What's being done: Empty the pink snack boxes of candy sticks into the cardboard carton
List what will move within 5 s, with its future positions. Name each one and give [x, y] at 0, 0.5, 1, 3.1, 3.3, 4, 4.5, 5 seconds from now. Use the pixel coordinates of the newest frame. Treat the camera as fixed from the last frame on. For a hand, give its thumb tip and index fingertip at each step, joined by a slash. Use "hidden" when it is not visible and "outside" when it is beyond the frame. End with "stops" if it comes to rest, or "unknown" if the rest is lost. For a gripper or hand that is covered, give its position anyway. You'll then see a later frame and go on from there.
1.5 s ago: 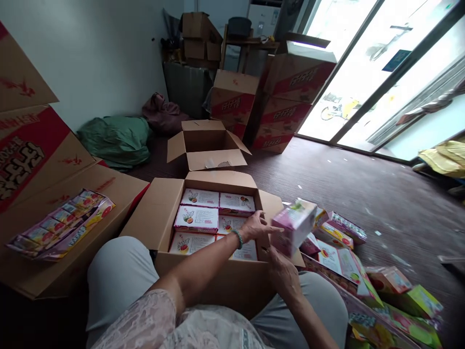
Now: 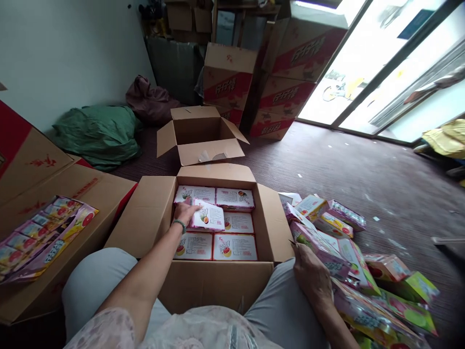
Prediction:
pink snack box: [203, 216] [222, 248] [228, 250] [372, 247] stops
pink snack box: [235, 198] [235, 198] [235, 198] hidden [234, 211] [232, 242] [238, 253] [238, 252]
small blade: [293, 243] hidden hidden [266, 209] [266, 208] [280, 221] [277, 240] [273, 261]
left hand: [203, 207]/[187, 203] [205, 282]/[190, 248] [202, 283]/[191, 253] unknown
right hand: [297, 249]/[295, 250] [226, 263]/[225, 265] [224, 263]/[222, 262] [270, 216]/[265, 215] [271, 215]/[266, 215] [281, 226]/[275, 229] [214, 275]/[211, 273] [286, 263]/[281, 264]

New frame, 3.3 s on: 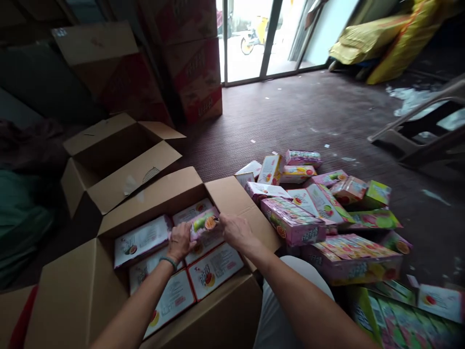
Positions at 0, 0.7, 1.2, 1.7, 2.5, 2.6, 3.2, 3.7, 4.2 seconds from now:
pink snack box: [198, 228] [203, 271] [220, 270] [223, 264] [303, 175] stops
pink snack box: [142, 241] [142, 241] [142, 241] [142, 241] [142, 241] [146, 239] [177, 228] [198, 221] [195, 287]
small blade: [217, 218] [230, 235] [234, 264] [239, 299] [226, 238] [223, 236] [213, 237] [214, 231] [208, 278]
left hand: [193, 239]/[191, 224] outside/[149, 317] outside outside/[149, 347] [172, 229]/[168, 230] [139, 241]/[127, 243] unknown
right hand: [223, 224]/[221, 225] [232, 243]/[230, 246] outside [252, 297]/[250, 296] [229, 244]/[232, 251] [225, 235]/[228, 243] [214, 236]/[220, 245] [215, 231]/[219, 240] [211, 286]/[212, 285]

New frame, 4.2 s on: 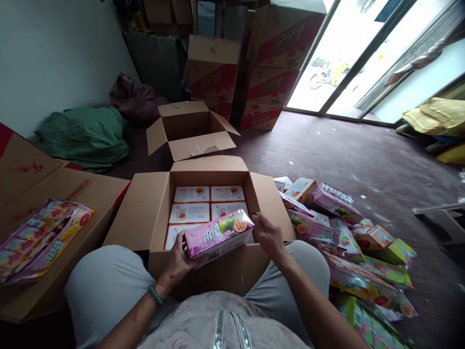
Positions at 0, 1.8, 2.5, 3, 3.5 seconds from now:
pink snack box: [219, 235] [292, 181] stops
orange-pink snack box: [192, 194] [192, 194] [195, 191] [198, 185] [208, 196]
small blade: [254, 215] [247, 205] [244, 203] [245, 201] [261, 198]
right hand: [256, 218]/[252, 222] [252, 205]/[251, 212] [248, 204]/[246, 209] [248, 202]/[248, 208] [262, 199]/[259, 205]

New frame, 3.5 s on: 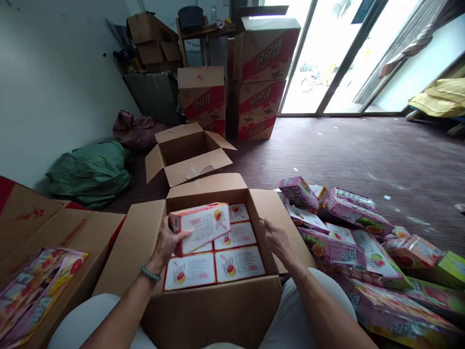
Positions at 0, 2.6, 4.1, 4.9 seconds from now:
orange-pink snack box: [201, 227] [310, 207] stops
orange-pink snack box: hidden hidden [190, 241] [209, 268]
small blade: [262, 221] [251, 233] [249, 232] hidden
right hand: [263, 223]/[261, 230] [252, 233]/[257, 242] [251, 233]/[253, 240] [216, 289]/[216, 290]

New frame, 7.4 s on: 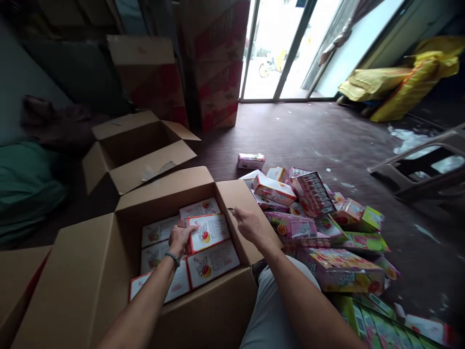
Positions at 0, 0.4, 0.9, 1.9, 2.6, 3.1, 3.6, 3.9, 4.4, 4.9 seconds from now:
orange-pink snack box: [208, 232] [192, 290] [203, 284] [277, 201] stops
orange-pink snack box: [200, 207] [200, 207] [200, 207] [200, 207] [203, 214] [199, 219] [205, 287] [207, 281] [205, 271] [277, 189]
small blade: [231, 209] [216, 259] [219, 249] [224, 234] [226, 227] [232, 207] [240, 221] [244, 231] [255, 253] [230, 251]
left hand: [198, 224]/[189, 225] outside/[144, 314] outside/[148, 328] [231, 201]/[228, 205] [189, 207]/[186, 215] [181, 216]/[174, 214] outside/[152, 328] outside/[151, 330] [163, 347]/[152, 308] [241, 215]/[232, 203]
right hand: [235, 212]/[234, 219] [222, 267]/[220, 271] [167, 346]/[171, 338] [229, 237]/[229, 240] [231, 227]/[230, 232] [236, 209]/[235, 215] [181, 332]/[180, 328] outside/[164, 339] [265, 259]/[261, 259] [235, 258]/[233, 255]

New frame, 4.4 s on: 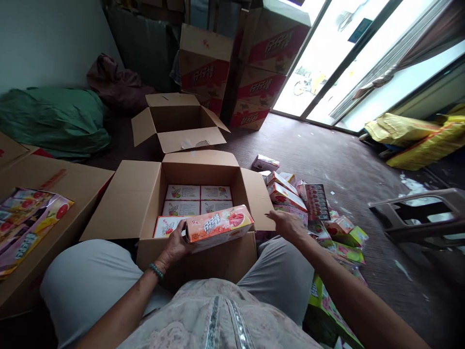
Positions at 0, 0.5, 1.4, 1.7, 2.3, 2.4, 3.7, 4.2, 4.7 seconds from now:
orange-pink snack box: [218, 226] [289, 186] [301, 189] stops
orange-pink snack box: [225, 224] [225, 224] [222, 230] [222, 221] [213, 231] [217, 232] [279, 194] stops
orange-pink snack box: [168, 227] [168, 227] [168, 227] [168, 227] [168, 227] [168, 227] [168, 227] [181, 230] hidden
small blade: [268, 214] [248, 210] [256, 187] [258, 186] hidden hidden [254, 213] [252, 204] [251, 201]
left hand: [198, 245]/[192, 224] [271, 181]/[260, 177] [226, 222]/[219, 216] [219, 223]/[218, 211] [207, 249]/[201, 222] [204, 252]/[196, 225] [249, 187]/[247, 186] [189, 220]/[182, 216] unknown
right hand: [275, 218]/[271, 219] [252, 214]/[249, 215] [256, 189]/[256, 193] [260, 188]/[257, 192] [229, 234]/[223, 232] [218, 238]/[213, 236] [257, 215]/[255, 220] [254, 206]/[255, 211] [251, 203]/[252, 209]

